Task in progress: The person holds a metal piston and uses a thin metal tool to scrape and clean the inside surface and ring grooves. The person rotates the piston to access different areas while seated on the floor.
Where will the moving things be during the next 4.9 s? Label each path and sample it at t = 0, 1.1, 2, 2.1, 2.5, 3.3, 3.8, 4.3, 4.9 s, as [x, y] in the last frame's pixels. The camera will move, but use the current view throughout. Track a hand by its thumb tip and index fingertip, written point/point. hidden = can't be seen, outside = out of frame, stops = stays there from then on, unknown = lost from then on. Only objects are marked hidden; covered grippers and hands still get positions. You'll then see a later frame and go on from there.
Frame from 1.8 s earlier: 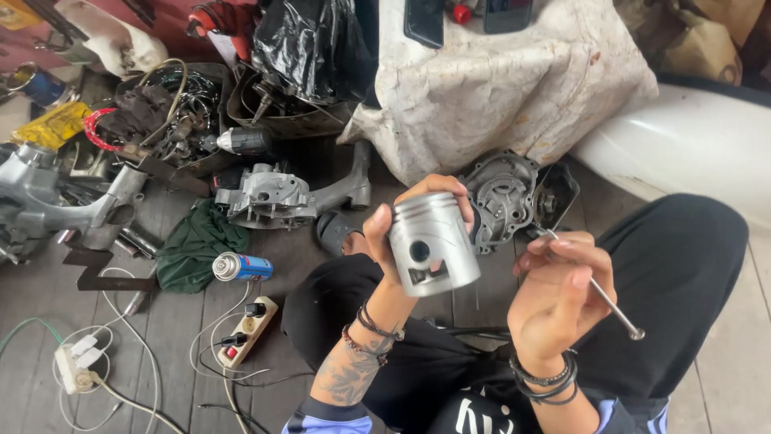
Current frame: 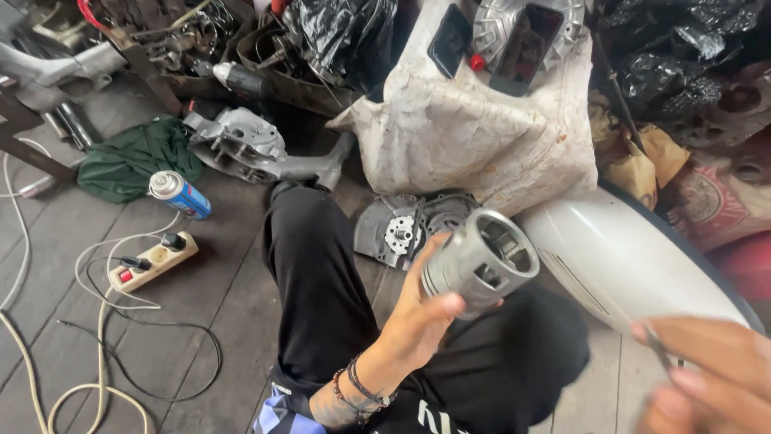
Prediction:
silver metal piston: [479, 264] [458, 285] [443, 284] [443, 284] [442, 280] stops
thin metal scraping tool: [660, 352] [548, 352] [544, 358] [543, 366] [547, 363] [528, 366] [527, 367] [520, 359] [526, 354]
left hand: [459, 308]/[461, 235] [430, 300]/[464, 242] [434, 301]/[462, 253] [435, 301]/[461, 245] [447, 309]/[452, 246] [448, 307]/[451, 244] [450, 308]/[448, 243] [444, 307]/[442, 243] [446, 307]/[439, 243]
right hand: [656, 376]/[690, 370] [523, 345]/[516, 328] [525, 346]/[504, 332] [518, 346]/[500, 340] [523, 345]/[504, 336] [504, 351]/[487, 342] [501, 347]/[485, 339] [494, 340]/[482, 334] [500, 337]/[485, 330]

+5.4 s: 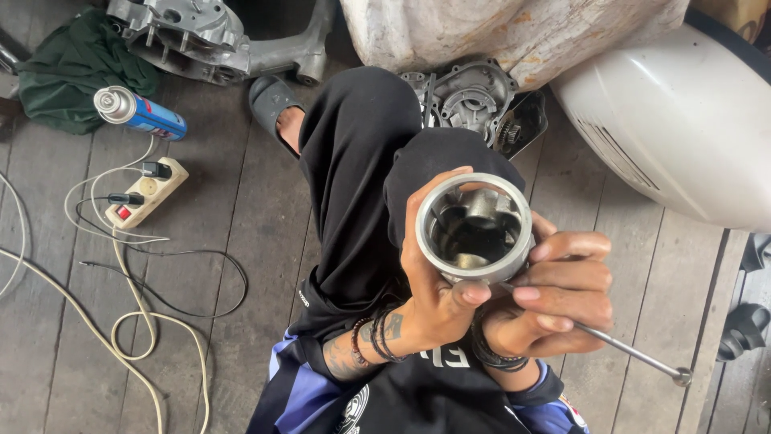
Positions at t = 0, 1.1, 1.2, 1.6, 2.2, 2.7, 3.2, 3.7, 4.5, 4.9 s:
silver metal piston: [473, 231] [491, 245] [482, 245] [479, 211] [508, 210] [482, 226] [475, 241] [473, 237] [485, 230] [481, 226]
thin metal scraping tool: [594, 333] [571, 350] [571, 361] [541, 316] [529, 256] [507, 274] [499, 288] [486, 282] [495, 282] [493, 279]
left hand: [484, 291]/[458, 176] [479, 257]/[483, 162] [465, 249]/[479, 172] [486, 216]/[494, 145] [531, 206]/[528, 142] [503, 276]/[505, 196] [497, 297]/[519, 231] [488, 279]/[514, 211] [494, 265]/[520, 199] [484, 260]/[512, 197]
right hand: [563, 312]/[534, 290] [544, 329]/[523, 307] [551, 341]/[565, 338] [551, 379]/[533, 281] [529, 262]/[544, 260] [511, 284]/[525, 272] [499, 296]/[505, 287] [487, 285]/[495, 278] [494, 281]/[503, 281] [495, 281]/[503, 287]

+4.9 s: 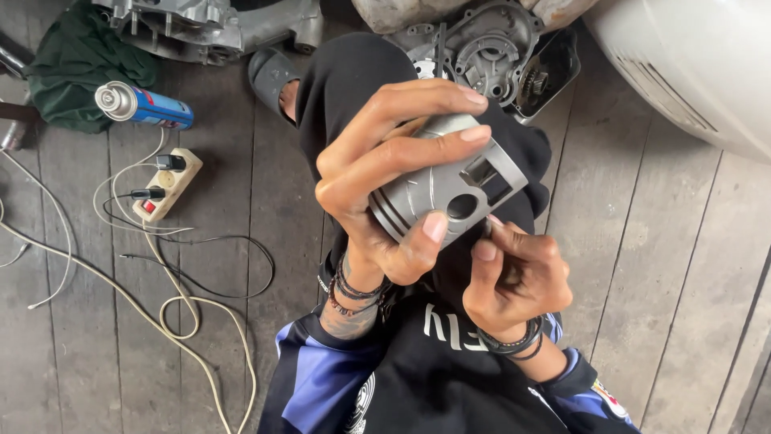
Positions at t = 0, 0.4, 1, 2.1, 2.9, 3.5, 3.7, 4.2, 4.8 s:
silver metal piston: [448, 183] [449, 175] [453, 186] [448, 184] [448, 184] [450, 188] [443, 188] [421, 169] [455, 185]
thin metal scraping tool: [490, 236] [491, 228] [499, 234] [495, 232] [491, 229] [493, 232] [507, 228] [522, 226] [558, 183]
left hand: [452, 223]/[484, 143] [451, 220]/[483, 136] [457, 229]/[491, 142] [451, 224]/[472, 139] [449, 216]/[470, 130] [450, 220]/[467, 136] [422, 215]/[453, 122] [361, 146]/[427, 101] [477, 264]/[462, 93]
right hand: [492, 239]/[502, 244] [496, 237]/[505, 240] [501, 239]/[511, 241] [498, 237]/[508, 238] [494, 237]/[500, 237] [492, 237]/[500, 240] [510, 231]/[511, 226] [506, 236]/[517, 211] [526, 193]/[520, 189]

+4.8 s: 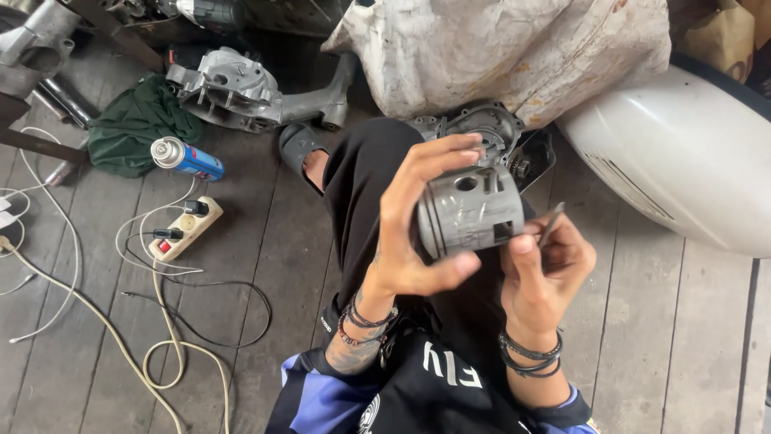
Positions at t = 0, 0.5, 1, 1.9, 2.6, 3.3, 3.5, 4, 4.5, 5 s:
thin metal scraping tool: [548, 230] [548, 232] [491, 253] [492, 264] [496, 273] [495, 267] [493, 267] [491, 267] [496, 264] [488, 256]
left hand: [485, 267]/[476, 152] [476, 241]/[457, 182] [482, 225]/[450, 163] [479, 233]/[479, 201] [490, 247]/[489, 222] [487, 246]/[486, 222] [485, 243]/[485, 221] [481, 244]/[482, 222] [476, 241]/[476, 220] [457, 223]/[460, 193]
right hand: [523, 236]/[518, 235] [528, 237]/[516, 231] [496, 257]/[495, 251] [500, 268]/[503, 264] [501, 284]/[505, 281] [501, 279]/[504, 284] [499, 278]/[507, 284] [496, 278]/[504, 285] [498, 277]/[505, 280] [489, 261]/[498, 265]

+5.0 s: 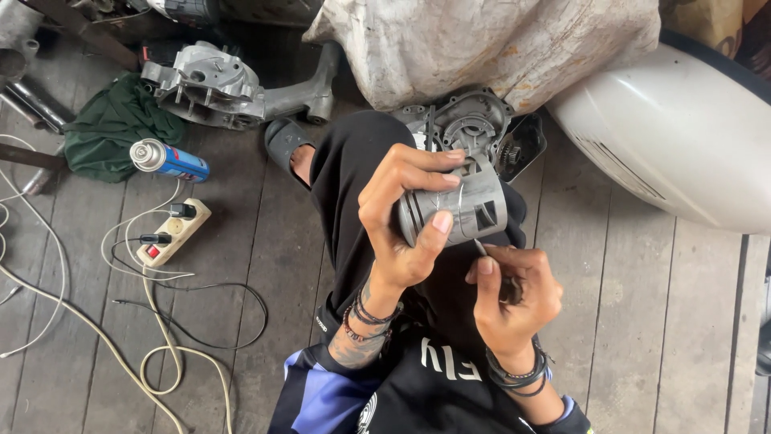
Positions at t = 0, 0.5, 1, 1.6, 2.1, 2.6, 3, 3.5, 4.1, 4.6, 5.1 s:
silver metal piston: [453, 203] [475, 217] [467, 210] [472, 215] [470, 217] [469, 218] [462, 215] [461, 219] [460, 216] [469, 220] [470, 223]
thin metal scraping tool: [483, 251] [496, 262] [491, 256] [491, 255] [492, 262] [488, 264] [488, 260] [488, 264] stops
left hand: [450, 219]/[453, 188] [484, 240]/[486, 212] [473, 230]/[473, 208] [480, 233]/[477, 210] [483, 236]/[483, 214] [479, 238]/[479, 216] [464, 237]/[466, 212] [464, 240]/[466, 218] [462, 238]/[464, 213] [471, 241]/[473, 219] [476, 243]/[477, 224]
right hand: [485, 255]/[494, 259] [501, 265]/[505, 272] [496, 262]/[501, 267] [494, 261]/[502, 267] [494, 271]/[504, 292] [489, 278]/[494, 285] [489, 271]/[496, 276] [494, 276]/[501, 284] stops

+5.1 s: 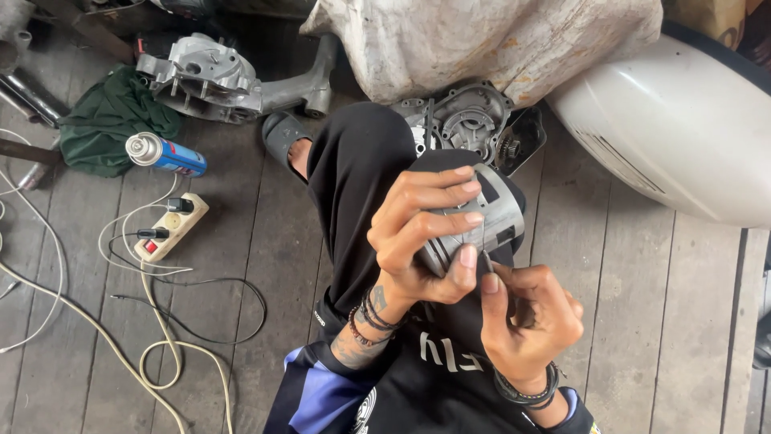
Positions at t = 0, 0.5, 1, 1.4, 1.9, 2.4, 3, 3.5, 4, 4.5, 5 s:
silver metal piston: [470, 221] [470, 221] [466, 218] [456, 208] [455, 217] [458, 219] [437, 205] [461, 208] [555, 51] [443, 41] [404, 24]
thin metal scraping tool: [489, 265] [489, 262] [487, 263] [489, 255] [506, 255] [532, 235] [630, 248] outside outside outside outside
left hand: [476, 241]/[477, 222] [474, 244]/[475, 225] [468, 237]/[470, 218] [454, 227]/[457, 203] [446, 225]/[458, 196] [487, 247]/[468, 188] [414, 217]/[427, 133] [432, 204]/[502, 143] [509, 10]/outside [399, 22]/outside [379, 4]/outside
right hand: [489, 274]/[496, 284] [489, 271]/[497, 284] [487, 274]/[495, 287] [493, 269]/[502, 285] [507, 253]/[505, 257] [534, 244]/[529, 238] [614, 252]/[639, 227] [688, 281]/[739, 231] outside outside/[490, 16] outside/[506, 12]

